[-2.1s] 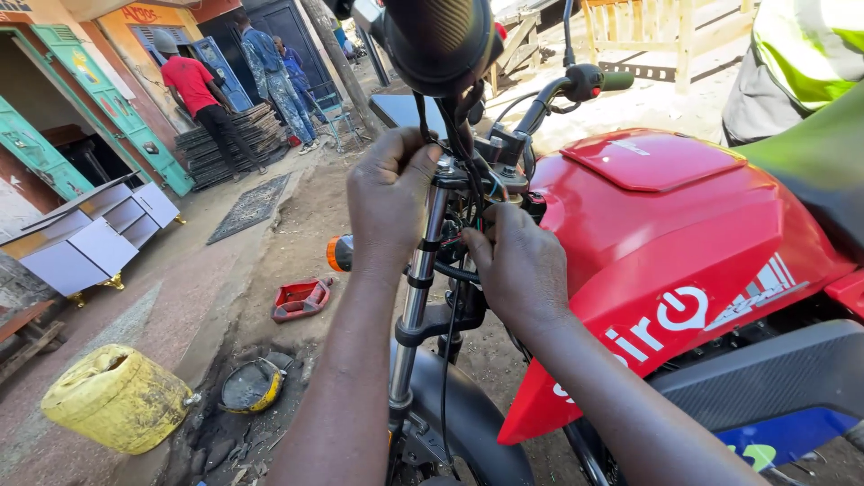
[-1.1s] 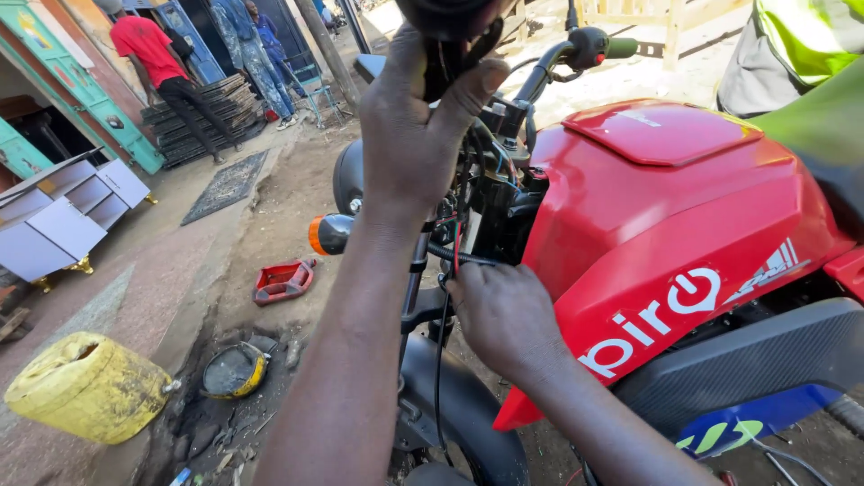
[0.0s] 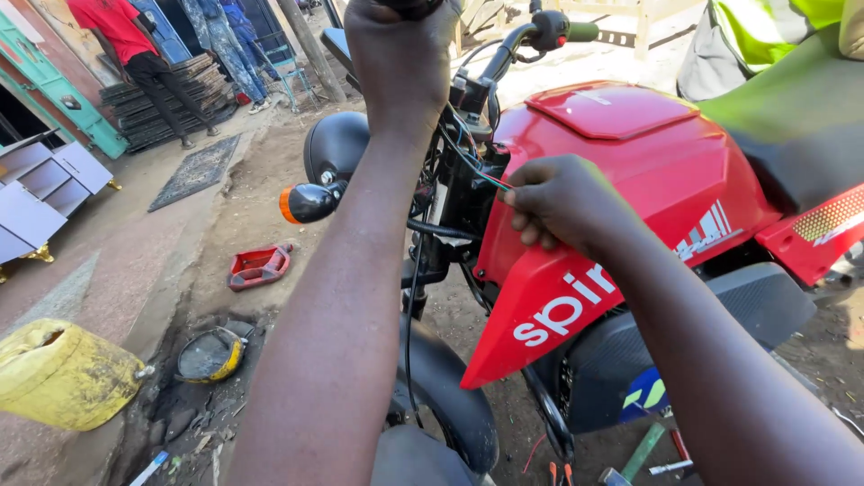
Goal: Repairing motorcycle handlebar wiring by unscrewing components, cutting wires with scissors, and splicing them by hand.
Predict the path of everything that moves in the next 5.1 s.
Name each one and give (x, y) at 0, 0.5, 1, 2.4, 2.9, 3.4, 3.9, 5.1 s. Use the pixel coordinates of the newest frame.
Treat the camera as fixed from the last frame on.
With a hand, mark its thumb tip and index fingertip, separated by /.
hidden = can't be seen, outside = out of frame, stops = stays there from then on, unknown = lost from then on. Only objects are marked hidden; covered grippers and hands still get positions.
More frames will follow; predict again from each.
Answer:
grey-handled scissors: hidden hidden (576, 374) (576, 374) (611, 418) (559, 461) (524, 374) (499, 284)
black-sheathed cable with red and green wires: (491, 180) (495, 183) hidden hidden (468, 251) (468, 251) (488, 262) (493, 239)
left hand: outside/(401, 42) (452, 168)/(423, 151) (487, 290)/(475, 280) outside outside (562, 457)/(575, 415) (501, 357)/(502, 342) (468, 205)/(472, 178)
right hand: (510, 201)/(510, 211) (502, 180)/(500, 182) (630, 396)/(611, 377) unknown

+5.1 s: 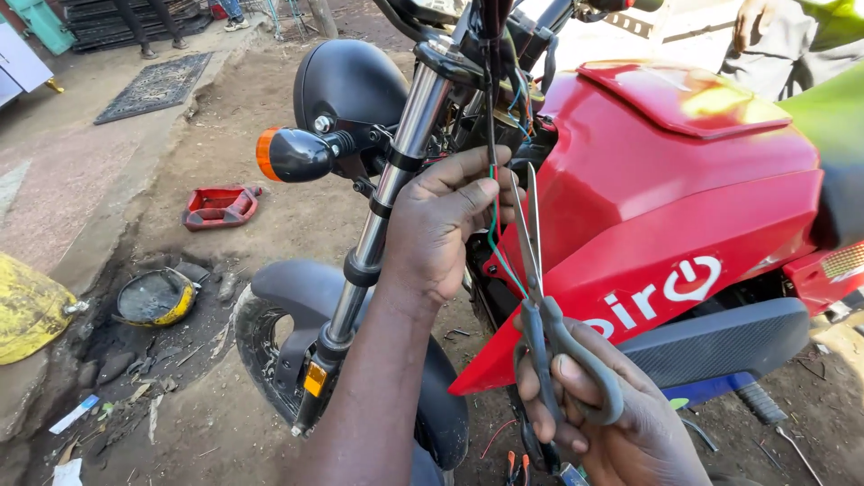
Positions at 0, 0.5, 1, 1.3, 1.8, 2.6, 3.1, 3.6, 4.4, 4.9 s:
grey-handled scissors: (537, 304) (523, 312) (527, 305) (521, 293) (536, 297) (527, 315) (522, 288) (532, 253) (525, 290) (528, 281)
left hand: (496, 187)/(504, 154) (499, 195)/(508, 169) (499, 198)/(510, 170) (499, 196)/(513, 163) (499, 203)/(508, 157) (497, 205)/(507, 160) (498, 204)/(510, 156) (501, 207)/(515, 157) (498, 164)/(513, 152) (508, 188)/(504, 136)
right hand: (556, 369)/(517, 325) (540, 375)/(505, 318) (539, 370)/(510, 313) (516, 354)/(506, 300) (541, 367)/(512, 315) (536, 382)/(505, 330) (524, 350)/(501, 297) (528, 322)/(503, 285) (534, 360)/(498, 315) (538, 351)/(507, 299)

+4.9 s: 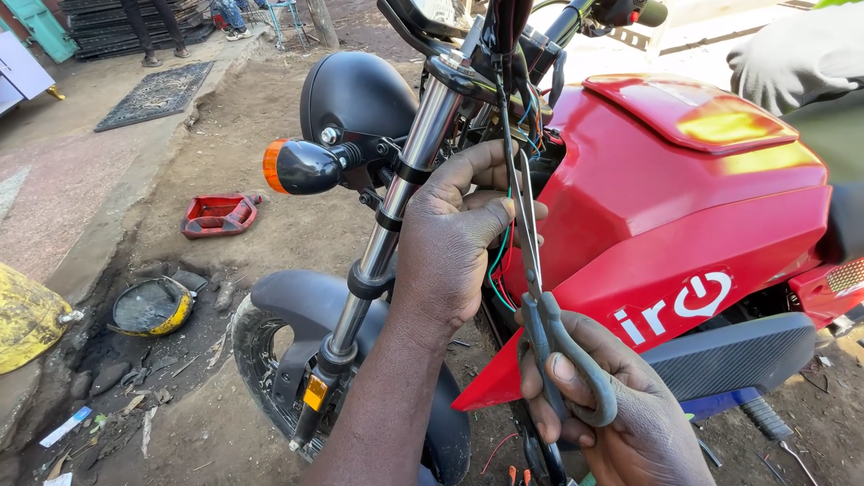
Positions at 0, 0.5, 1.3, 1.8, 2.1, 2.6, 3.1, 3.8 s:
grey-handled scissors: (536, 293) (542, 279) (536, 308) (536, 307) (537, 291) (542, 313) (533, 301) (523, 272)
black-sheathed cable with red and green wires: (510, 227) (511, 229) (503, 232) (502, 234) (506, 235) (492, 238) (496, 235) (507, 227)
left hand: (521, 200)/(516, 148) (522, 210)/(535, 158) (514, 207)/(520, 151) (514, 206)/(515, 151) (518, 208)/(523, 154) (504, 176)/(509, 167) (501, 178)/(517, 158) (499, 191)/(515, 163)
right hand: (554, 367)/(519, 312) (557, 357)/(523, 311) (556, 382)/(520, 334) (555, 379)/(519, 338) (548, 364)/(520, 313) (558, 396)/(523, 344) (548, 372)/(514, 323) (526, 338)/(509, 292)

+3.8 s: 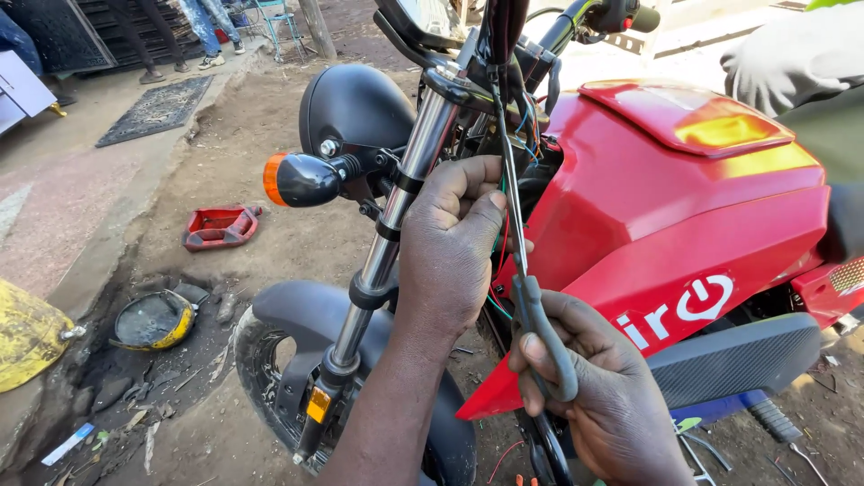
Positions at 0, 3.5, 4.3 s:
grey-handled scissors: (524, 277) (684, 327) (565, 271)
black-sheathed cable with red and green wires: (506, 232) (524, 182) (500, 199)
left hand: (497, 197)/(512, 169) (517, 134)/(528, 117) (497, 141)/(510, 119)
right hand: (528, 343)/(510, 298) (797, 321)/(700, 264) (623, 345)/(568, 293)

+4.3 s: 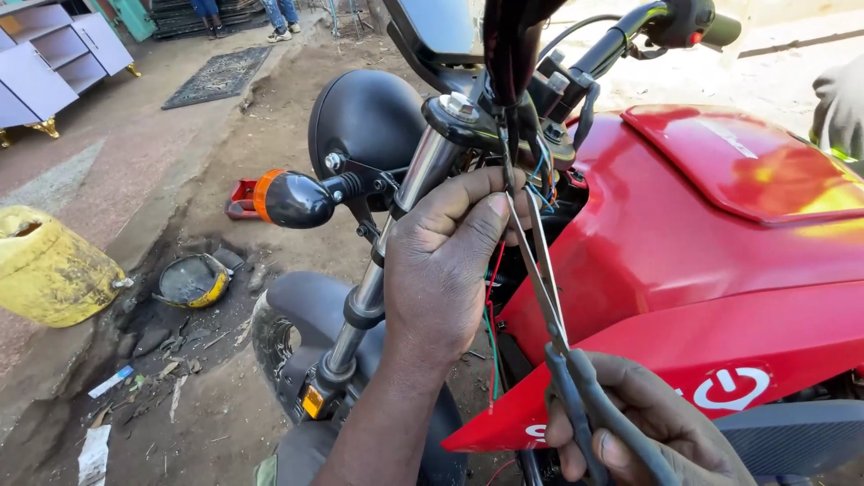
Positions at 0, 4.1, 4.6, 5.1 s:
grey-handled scissors: (562, 344) hidden (611, 226) (814, 119)
black-sheathed cable with red and green wires: (497, 263) (525, 247) (554, 263) (633, 189)
left hand: (500, 202)/(520, 177) (521, 194)/(524, 165) (536, 181)/(521, 174) (485, 186)/(496, 175)

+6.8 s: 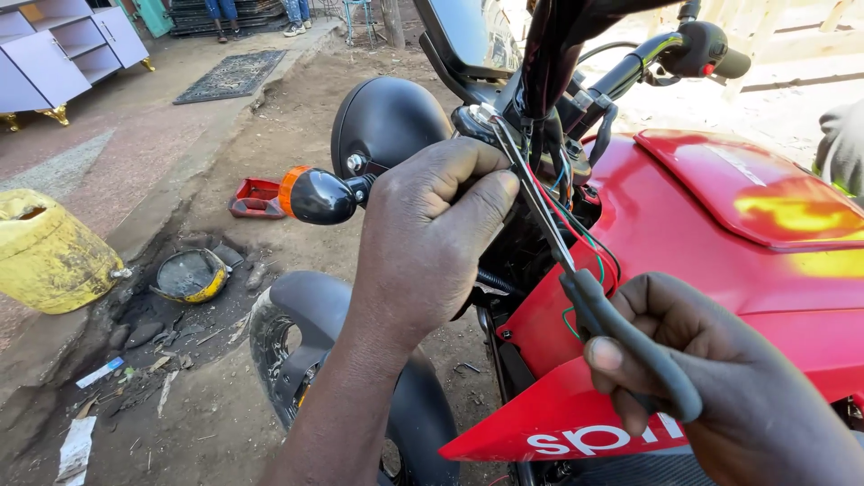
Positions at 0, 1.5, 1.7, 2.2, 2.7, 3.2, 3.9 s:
grey-handled scissors: (572, 271) hidden hidden (615, 253) (595, 220) (590, 211) (640, 434)
black-sheathed cable with red and green wires: (583, 240) (532, 275) (540, 179) (503, 273) (557, 289) (551, 288) (500, 238)
left hand: (504, 179)/(508, 200) (527, 196)/(533, 166) (526, 186)/(540, 165) (512, 161)/(539, 163) (519, 188)/(514, 191) (518, 190)/(514, 194) (512, 266)/(497, 226)

